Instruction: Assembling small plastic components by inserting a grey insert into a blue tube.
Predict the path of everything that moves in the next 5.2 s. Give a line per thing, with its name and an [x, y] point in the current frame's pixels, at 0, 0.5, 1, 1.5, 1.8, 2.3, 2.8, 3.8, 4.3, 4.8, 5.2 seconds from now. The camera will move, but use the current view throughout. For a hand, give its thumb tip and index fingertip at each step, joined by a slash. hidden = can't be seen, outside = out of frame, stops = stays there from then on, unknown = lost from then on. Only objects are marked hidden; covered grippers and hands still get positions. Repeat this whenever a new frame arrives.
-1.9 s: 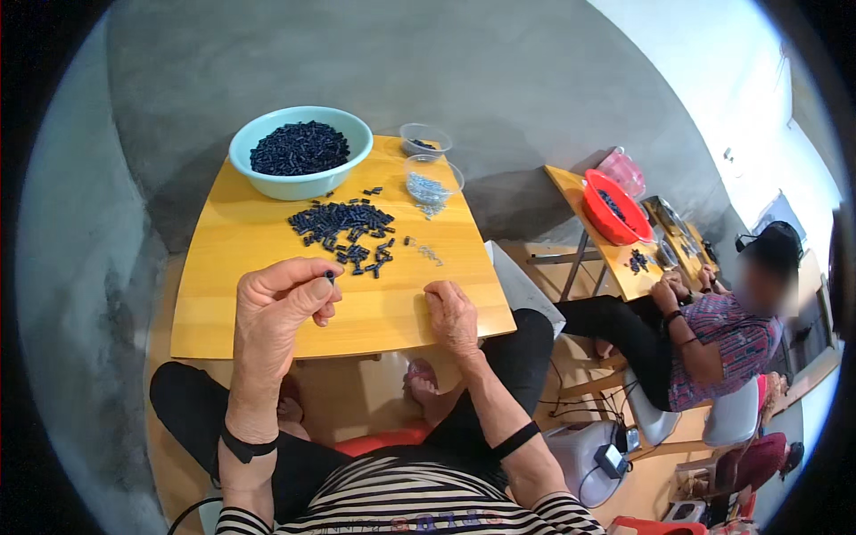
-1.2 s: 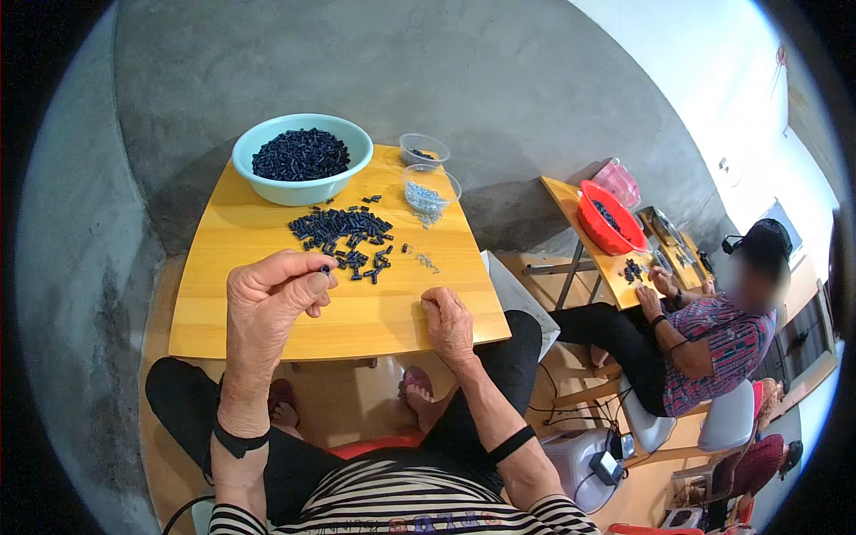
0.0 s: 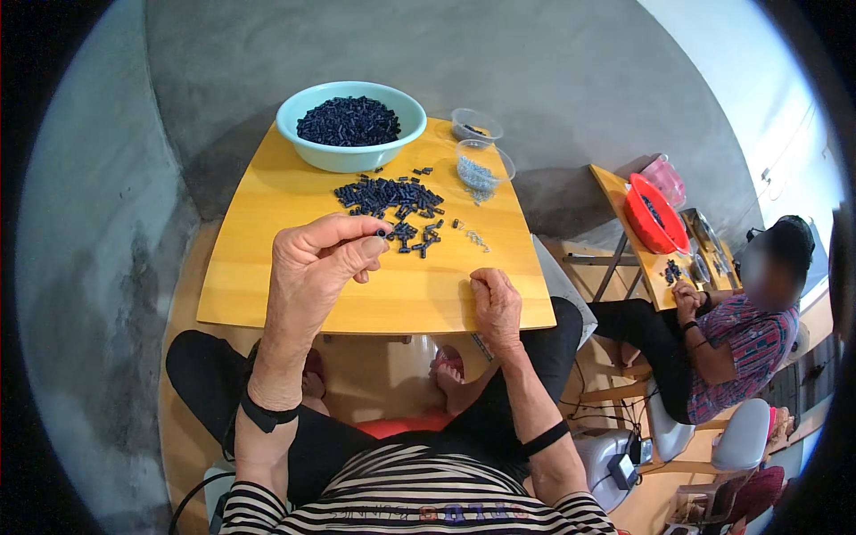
dark blue plastic tube: [381, 234] [388, 238] [400, 241] [395, 243] [391, 243] [389, 248] [392, 250] [394, 259] [392, 257] [395, 259] [400, 268]
left hand: [379, 243]/[383, 231] [386, 243]/[390, 231] [396, 250]/[401, 237] [392, 250]/[398, 240] [386, 249]/[394, 239] [384, 255]/[390, 247] [388, 256]/[394, 251] [390, 265]/[395, 260] [390, 264]/[393, 257] [391, 267]/[395, 261] [397, 274]/[401, 267]
right hand: [477, 283]/[479, 279] [478, 282]/[478, 279] [478, 285]/[479, 281] [474, 279]/[475, 277] [474, 271]/[475, 268] [462, 256]/[466, 251] [466, 257]/[471, 247] [488, 226]/[489, 222] [470, 221]/[470, 216] [481, 217]/[481, 217] [468, 272]/[466, 268]

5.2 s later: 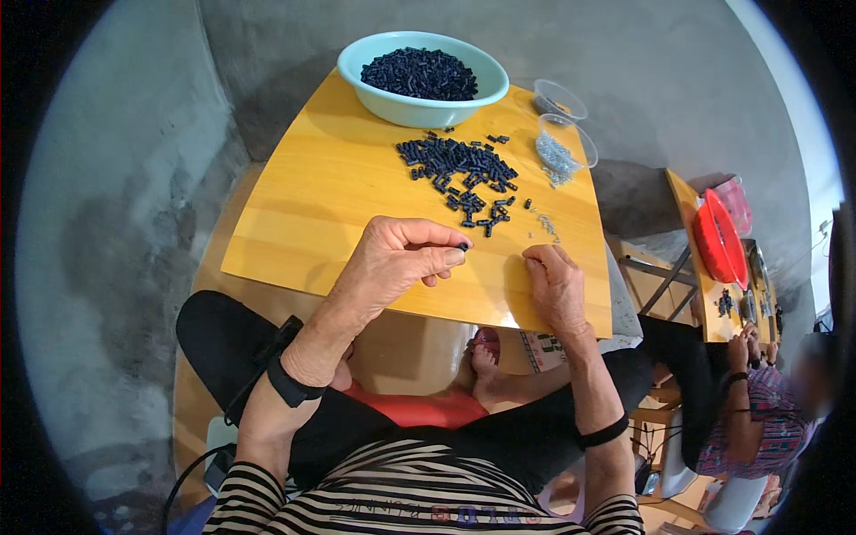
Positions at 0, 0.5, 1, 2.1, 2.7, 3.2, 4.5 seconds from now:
left hand: [459, 254]/[464, 246] [461, 261]/[465, 251] [451, 252]/[462, 245] [450, 256]/[458, 247] [449, 261]/[456, 251] [456, 265]/[461, 256] [453, 268]/[458, 263]
right hand: [534, 261]/[532, 256] [530, 262]/[533, 261] [530, 262]/[533, 261] [528, 263]/[534, 260] [530, 267]/[539, 259] [530, 259]/[535, 259] [543, 243]/[544, 236]

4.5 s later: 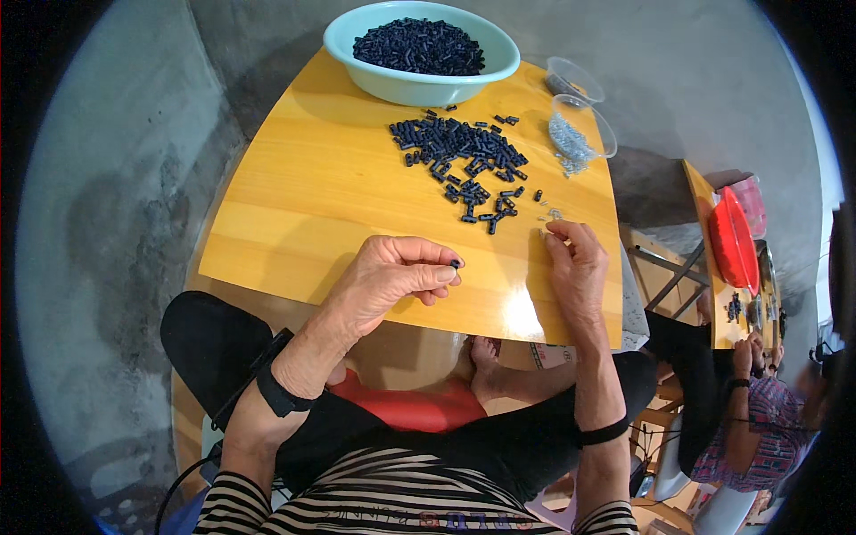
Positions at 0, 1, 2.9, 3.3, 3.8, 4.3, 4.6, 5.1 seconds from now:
dark blue plastic tube: [455, 265] [460, 266] [469, 274] [469, 276] [471, 276] stops
small grey spring insert: hidden [549, 225] [502, 270] [499, 272] [499, 275] [506, 268] [505, 267] [514, 260]
left hand: [450, 272]/[456, 264] [456, 274]/[462, 267] [464, 281]/[470, 272] [463, 283]/[470, 274] stops
right hand: [554, 239]/[555, 231] [551, 241]/[554, 234] [505, 265]/[495, 259] [504, 265]/[492, 262] [503, 269]/[489, 268] [515, 262]/[497, 260] [514, 261]/[498, 258] [530, 258]/[516, 250]

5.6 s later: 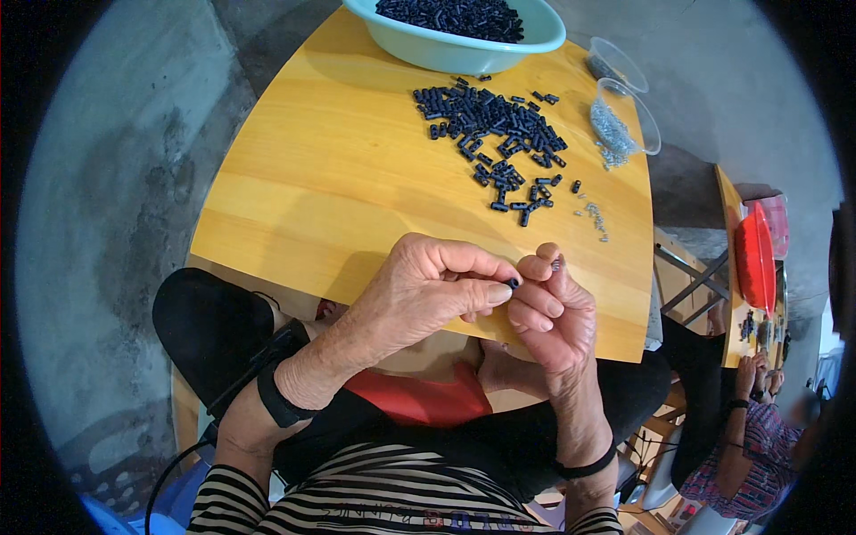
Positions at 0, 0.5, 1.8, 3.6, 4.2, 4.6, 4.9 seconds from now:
dark blue plastic tube: [512, 284] [516, 285] [510, 287] [513, 291] [498, 295] [497, 286] [487, 268]
small grey spring insert: [555, 263] [538, 273] [512, 285] [516, 291] [499, 295] [499, 286] [489, 269]
left hand: [503, 292]/[509, 281] [506, 294]/[516, 280] [502, 295]/[505, 289] [506, 295]/[513, 285] [489, 298]/[499, 291] [495, 294]/[498, 282] [482, 277]/[487, 268]
right hand: [566, 264]/[552, 252] [552, 268]/[535, 260] [515, 288]/[516, 278] [520, 289]/[515, 274] [504, 292]/[500, 274] [554, 276]/[547, 261] [596, 241]/[591, 233]

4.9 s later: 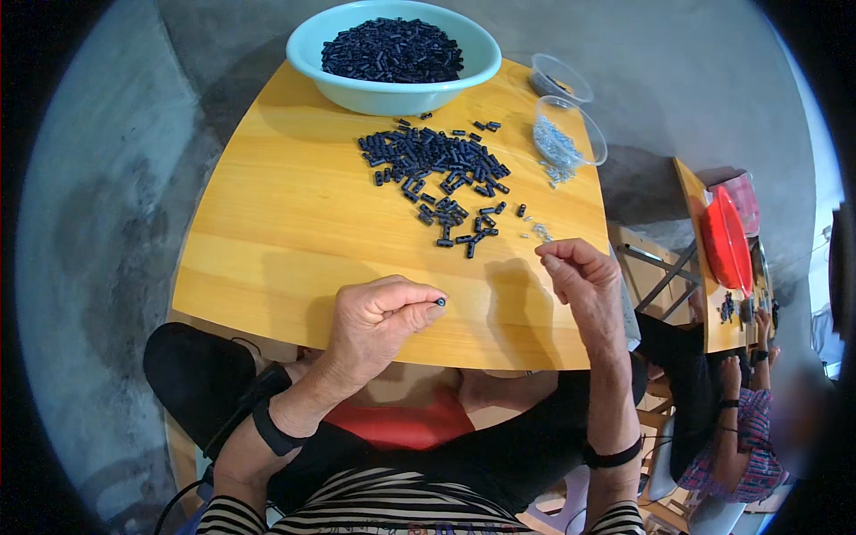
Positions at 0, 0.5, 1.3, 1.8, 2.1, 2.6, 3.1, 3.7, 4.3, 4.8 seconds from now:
dark blue plastic tube: [440, 302] [448, 310] [455, 312] [457, 311] [458, 310] [459, 309] [459, 308] [463, 306] [418, 279] [411, 227]
small grey spring insert: [441, 302] [450, 309] [457, 312] [458, 310] [460, 309] [460, 309] [460, 308] [464, 306] [419, 278] [413, 227]
left hand: [436, 311]/[440, 302] [444, 317]/[444, 308] [450, 318]/[448, 307] [452, 317]/[450, 306] [454, 317]/[452, 306] [453, 314]/[452, 306] [454, 313]/[450, 305] [460, 312]/[455, 304] [413, 287]/[413, 276] [409, 239]/[410, 229]
right hand: [546, 261]/[540, 253] [516, 221]/[509, 205] [478, 209]/[461, 185] [433, 174]/[430, 163] [422, 173]/[426, 168] [454, 175]/[453, 169] [458, 179]/[456, 175] [481, 151]/[482, 147] [472, 304]/[466, 299] [474, 311]/[469, 307]

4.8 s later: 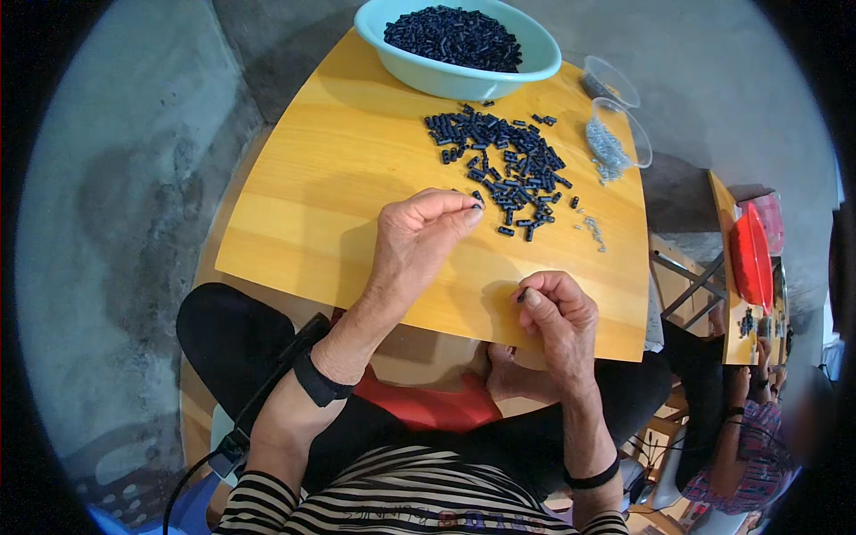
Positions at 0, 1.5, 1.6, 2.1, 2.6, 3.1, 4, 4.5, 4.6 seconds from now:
dark blue plastic tube: [477, 206] [512, 304] [513, 306] [516, 313] [514, 314] [503, 310] [508, 323] [508, 315] [508, 315]
small grey spring insert: [479, 206] [514, 304] [515, 306] hidden hidden hidden hidden hidden hidden
small dark blue plastic cap: [522, 296] [526, 300] [525, 300] [525, 307] [520, 312] [518, 312] [514, 312] stops
left hand: [475, 217]/[475, 208] [501, 315]/[505, 300] [502, 317]/[506, 300] [506, 323]/[512, 309] [511, 328]/[512, 323] [497, 309]/[500, 308] [497, 308]/[510, 312] [502, 324]/[507, 322] [502, 326]/[506, 323]
right hand: [529, 292]/[524, 289] [531, 303]/[529, 288] [529, 305]/[528, 288] [525, 311]/[527, 298] [517, 315]/[516, 304] [505, 315]/[503, 295] [487, 338]/[508, 295] stops

